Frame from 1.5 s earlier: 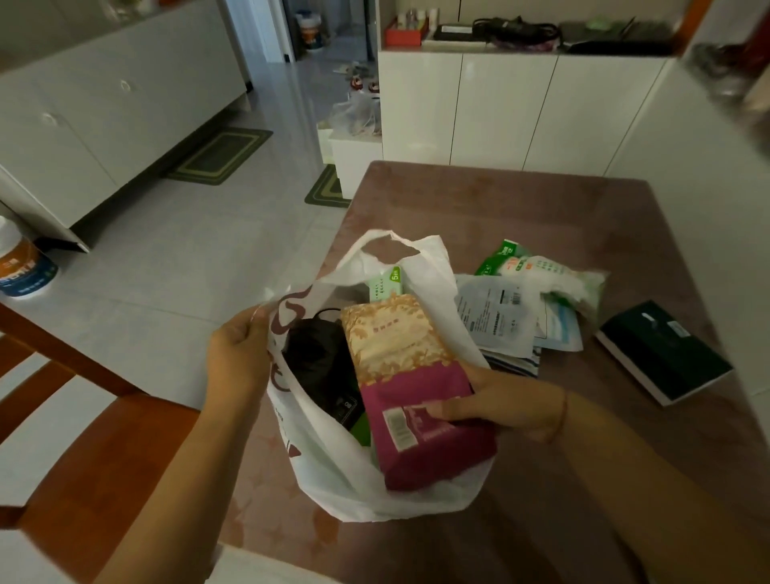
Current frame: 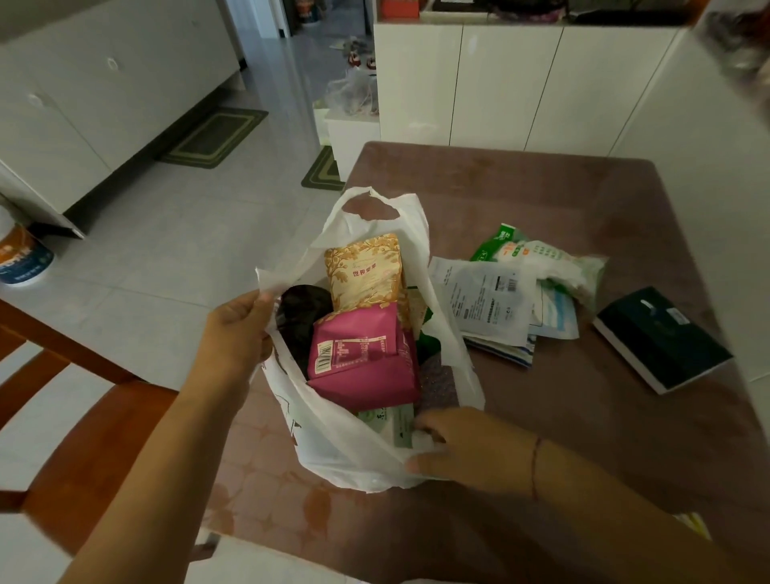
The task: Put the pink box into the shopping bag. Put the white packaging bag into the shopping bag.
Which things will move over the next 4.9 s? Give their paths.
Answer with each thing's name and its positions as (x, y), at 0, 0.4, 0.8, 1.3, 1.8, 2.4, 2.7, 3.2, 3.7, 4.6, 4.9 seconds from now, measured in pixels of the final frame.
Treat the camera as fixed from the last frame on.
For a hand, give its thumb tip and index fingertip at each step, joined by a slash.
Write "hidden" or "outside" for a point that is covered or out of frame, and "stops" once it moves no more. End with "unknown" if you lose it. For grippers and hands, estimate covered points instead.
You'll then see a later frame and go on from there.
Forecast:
white plastic shopping bag: (371, 349) (379, 354) (373, 354) (376, 352) (395, 347) (391, 346) (390, 349) (387, 352) (385, 364) (396, 350) (389, 351)
flat white printed pouch: (484, 299) (484, 299) (484, 299) (484, 299) (494, 298) (530, 365) (525, 376) (557, 291) (365, 319) (362, 330) (362, 330)
green and white disposable glove pack: (541, 263) (541, 263) (541, 263) (541, 263) (541, 263) (541, 263) (541, 263) (541, 263) (541, 263) (526, 259) (542, 264)
left hand: (267, 288)/(287, 284) (272, 290)/(294, 292) (263, 294)/(276, 290) (272, 289)/(290, 291) (290, 291)/(296, 290) (285, 294)/(290, 292) (287, 293)/(293, 293) (278, 286)/(290, 309) (281, 280)/(303, 291) (284, 292)/(310, 291) (291, 290)/(307, 291)
right hand: (404, 462)/(404, 436) (414, 455)/(449, 481) (483, 443)/(485, 427) (475, 482)/(447, 475) (498, 297)/(527, 299) (534, 372)/(568, 368) (501, 368)/(552, 338) (578, 279)/(578, 282) (389, 310)/(399, 293) (514, 291)/(541, 236) (505, 288)/(531, 249)

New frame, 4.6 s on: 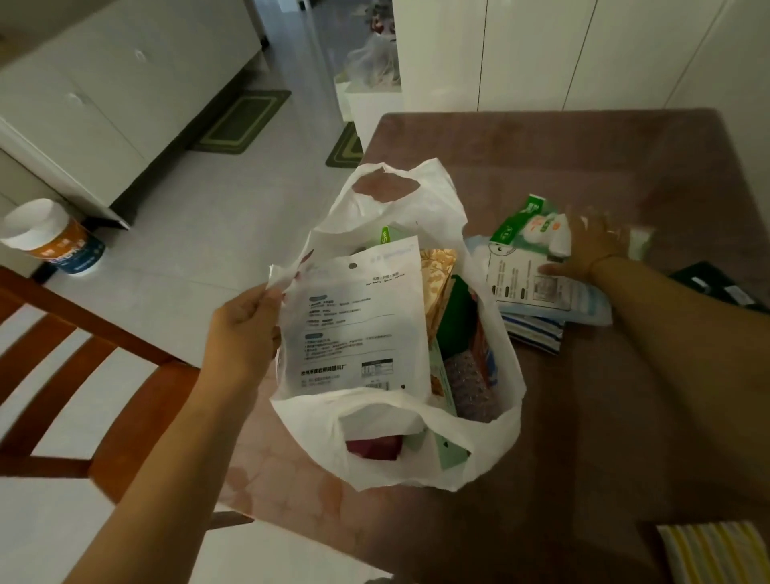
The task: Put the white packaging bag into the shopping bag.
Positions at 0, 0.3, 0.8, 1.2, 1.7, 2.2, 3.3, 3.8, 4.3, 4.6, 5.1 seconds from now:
white plastic shopping bag: (395, 343) (390, 343) (395, 339) (389, 357) (387, 350) (397, 344) (397, 337) (394, 372) (387, 357) stops
green and white disposable glove pack: (553, 235) (573, 239) (556, 168) (339, 359) (339, 304) (298, 354) stops
light blue and white pouch: (538, 284) (538, 284) (538, 284) (538, 284) (538, 284) (538, 284) (526, 286) (383, 248) (357, 309) (419, 329) (410, 322)
left hand: (274, 284)/(301, 282) (282, 281)/(303, 281) (279, 280)/(307, 283) (264, 276)/(290, 272) (258, 271)/(287, 272) (266, 269)/(292, 270) (277, 292)/(300, 286) (273, 281)/(299, 279) (271, 274)/(294, 268) (258, 275)/(282, 276) (276, 276)/(299, 285)
right hand: (539, 271)/(571, 208) (529, 268)/(560, 223) (590, 168)/(583, 154) (416, 333)/(366, 342) (367, 328)/(353, 281) (412, 226)/(399, 200) (523, 297)/(526, 287) (460, 230)/(415, 214) (405, 287)/(356, 303) (452, 272)/(421, 297) (479, 275)/(501, 303)

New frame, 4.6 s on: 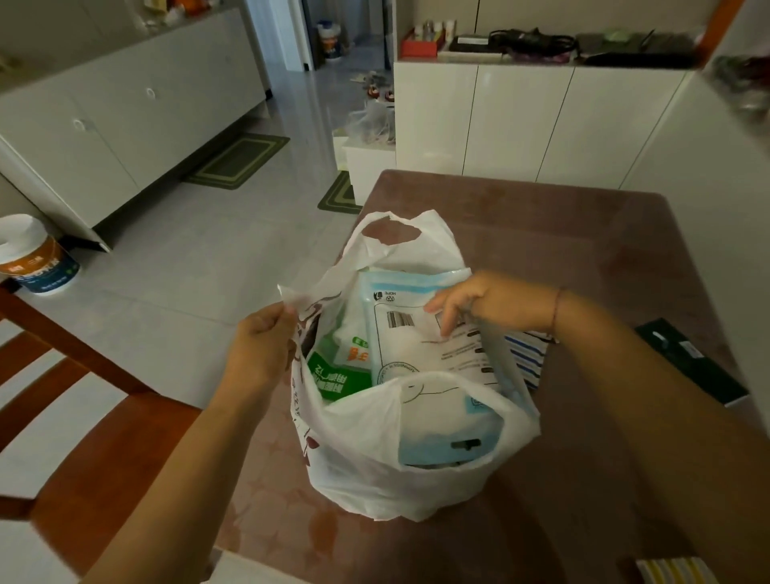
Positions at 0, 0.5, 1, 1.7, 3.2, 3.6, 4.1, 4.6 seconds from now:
white plastic shopping bag: (403, 379) (398, 384) (403, 381) (395, 382) (423, 375) (418, 373) (440, 348) (439, 357)
light blue and white pouch: (427, 361) (417, 355) (420, 334) (443, 342) (476, 351) (412, 292) stops
left hand: (290, 302)/(312, 304) (306, 304)/(326, 314) (435, 345)/(372, 279) (456, 354)/(431, 301) (488, 377)/(484, 329) (349, 301)/(298, 274) (325, 287)/(329, 306) (353, 293)/(351, 290)
right hand: (460, 311)/(434, 332) (481, 316)/(500, 341) (508, 311)/(514, 337) (509, 311)/(517, 336) (543, 311)/(542, 331) (541, 313)/(538, 333) (545, 294)/(546, 313) (455, 411)/(468, 330)

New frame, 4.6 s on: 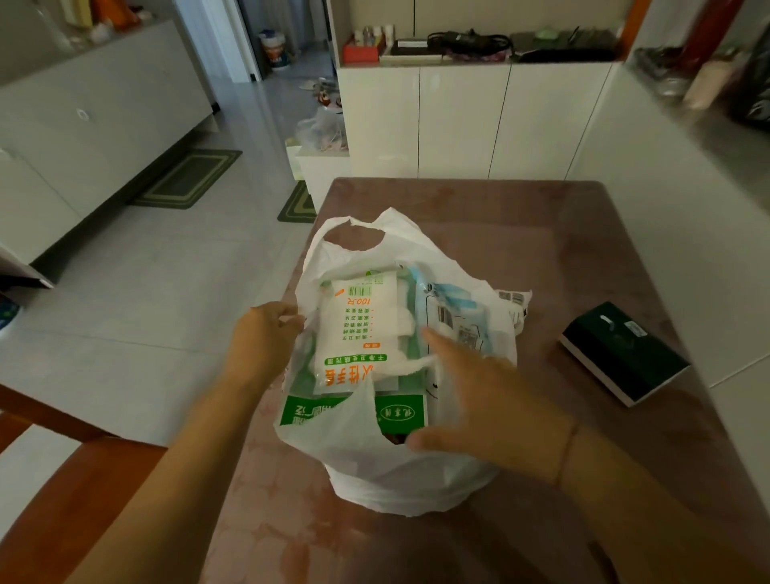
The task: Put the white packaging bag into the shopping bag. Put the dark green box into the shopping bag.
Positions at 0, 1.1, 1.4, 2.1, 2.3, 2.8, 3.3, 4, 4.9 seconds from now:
white plastic shopping bag: (395, 367) (403, 354) (388, 372) (352, 381) (351, 378) (353, 383) (357, 374) (357, 380) (348, 384)
green and white disposable glove pack: (359, 343) (359, 343) (359, 343) (340, 384) (341, 375) (351, 399) stops
dark green tissue box: (622, 352) (622, 352) (622, 352) (622, 352) (622, 352) (622, 352) (618, 349) (531, 215) (295, 326)
left hand: (299, 312)/(298, 309) (281, 228)/(301, 248) (248, 247)/(269, 259) (244, 268)/(249, 260) (233, 261)/(235, 253) (233, 270)/(226, 267) (273, 271)/(259, 252) (254, 276)/(247, 276) (231, 275)/(216, 281)
right hand: (402, 428)/(413, 341) (575, 263)/(555, 245) (518, 247)/(500, 225) (358, 399)/(356, 321) (360, 393)/(361, 327) (493, 287)/(464, 270) (568, 375)/(603, 309) (504, 233)/(568, 143) (323, 365)/(312, 277)

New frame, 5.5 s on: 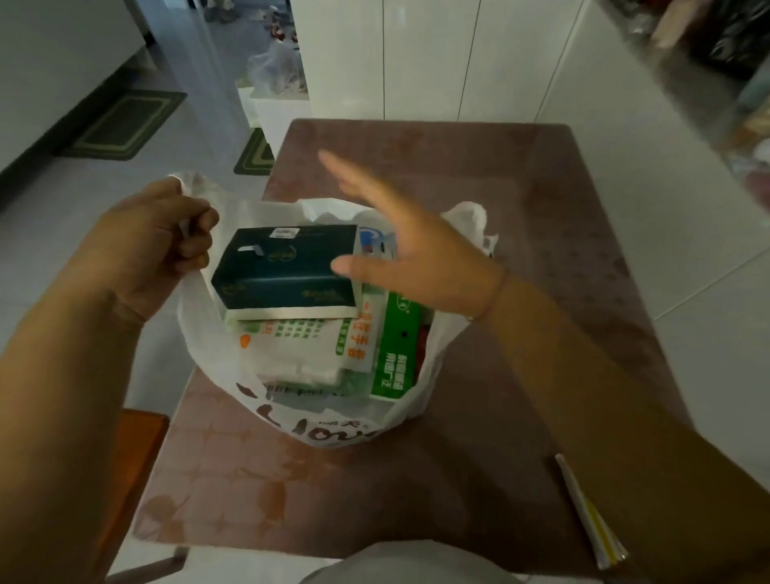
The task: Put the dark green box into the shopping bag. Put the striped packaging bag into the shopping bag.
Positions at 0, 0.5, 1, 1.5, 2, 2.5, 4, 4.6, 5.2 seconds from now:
white plastic shopping bag: (331, 325) (323, 323) (318, 321) (330, 324) (335, 323) (328, 326) (324, 334) (334, 321) (347, 314)
yellow striped sponge: (592, 515) (601, 512) (571, 451) (469, 300) (467, 297) (442, 97) (363, 352) stops
blue striped sponge: (460, 298) (460, 298) (460, 298) (440, 252) (410, 183) (350, 44) (299, 339) stops
small white printed packet: (470, 253) (470, 253) (470, 253) (470, 253) (470, 253) (470, 253) (470, 253) (454, 251) (455, 254)
right hand: (361, 246)/(355, 165) (552, 472)/(605, 410) (555, 418)/(565, 404) (456, 278)/(481, 267) (450, 279)/(469, 275) (399, 84)/(407, 65) (465, 207)/(477, 177) (445, 268)/(467, 232) (444, 261)/(467, 234)

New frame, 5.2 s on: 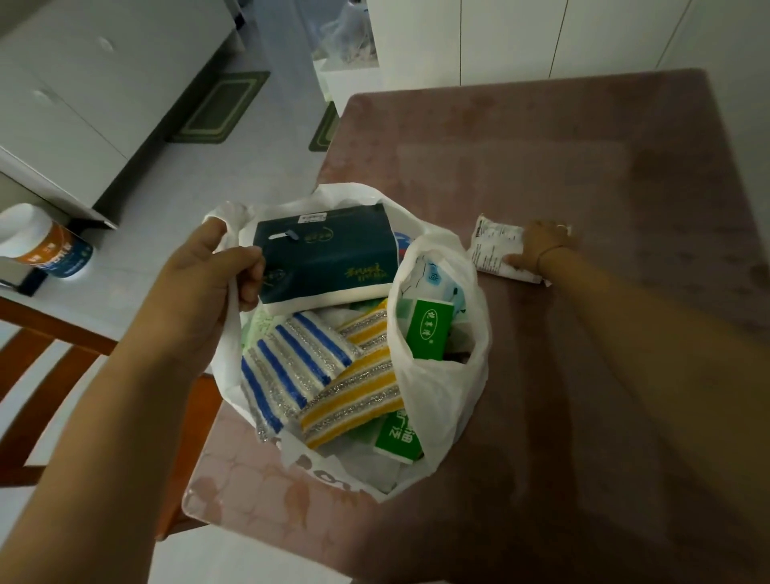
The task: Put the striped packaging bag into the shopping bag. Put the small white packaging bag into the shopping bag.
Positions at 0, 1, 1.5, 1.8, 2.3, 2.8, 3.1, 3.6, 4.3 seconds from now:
white plastic shopping bag: (355, 341) (311, 368) (287, 372) (287, 371) (292, 369) (284, 384) (354, 352) (575, 363) (560, 345)
small white printed packet: (515, 252) (387, 118) (335, 303) (350, 335) (343, 361) stops
left hand: (252, 247)/(246, 219) (202, 248)/(188, 248) (185, 234)/(144, 247) (197, 236)/(163, 250) (177, 258)/(178, 242) (159, 231)/(212, 233) (177, 84)/(246, 88) (468, 149)/(501, 141) (547, 461)/(572, 327)
right hand: (500, 260)/(534, 227) (371, 99)/(393, 69) (324, 344)/(320, 243) (306, 384)/(309, 309) (340, 400)/(425, 281) (401, 309)/(394, 333) (635, 66)/(577, 113) outside (550, 395)/(603, 307)

